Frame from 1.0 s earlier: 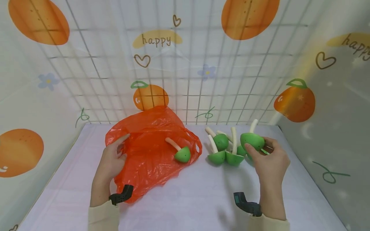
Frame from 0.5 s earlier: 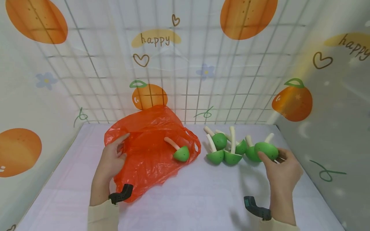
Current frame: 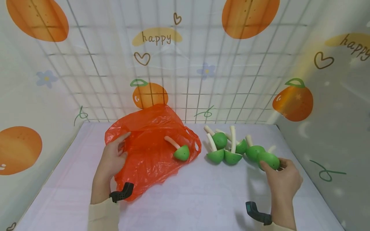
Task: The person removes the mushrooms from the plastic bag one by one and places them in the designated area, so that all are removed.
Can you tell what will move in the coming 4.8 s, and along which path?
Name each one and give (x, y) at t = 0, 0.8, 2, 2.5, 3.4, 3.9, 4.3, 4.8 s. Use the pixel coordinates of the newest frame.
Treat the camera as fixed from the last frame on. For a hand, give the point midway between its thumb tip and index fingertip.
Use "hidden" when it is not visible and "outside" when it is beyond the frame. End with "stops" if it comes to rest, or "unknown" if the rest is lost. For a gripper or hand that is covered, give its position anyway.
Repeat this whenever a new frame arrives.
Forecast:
green toy mushroom with white stem: (269, 160) (268, 168) (261, 168) stops
right hand: (279, 159) (279, 166) (274, 164) (269, 152) (216, 141) (201, 144) (194, 146) (192, 147)

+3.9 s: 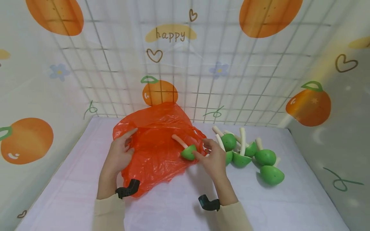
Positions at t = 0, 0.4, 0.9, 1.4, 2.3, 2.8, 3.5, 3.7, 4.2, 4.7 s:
green toy mushroom with long white stem: (188, 151) (188, 151) (188, 150) (188, 150) (195, 150) (208, 154) (225, 160) (232, 163) (242, 170) (248, 175)
right hand: (209, 145) (202, 146) (200, 147) (200, 147) (207, 148) (219, 151) (237, 158) (242, 160) (251, 166) (257, 171)

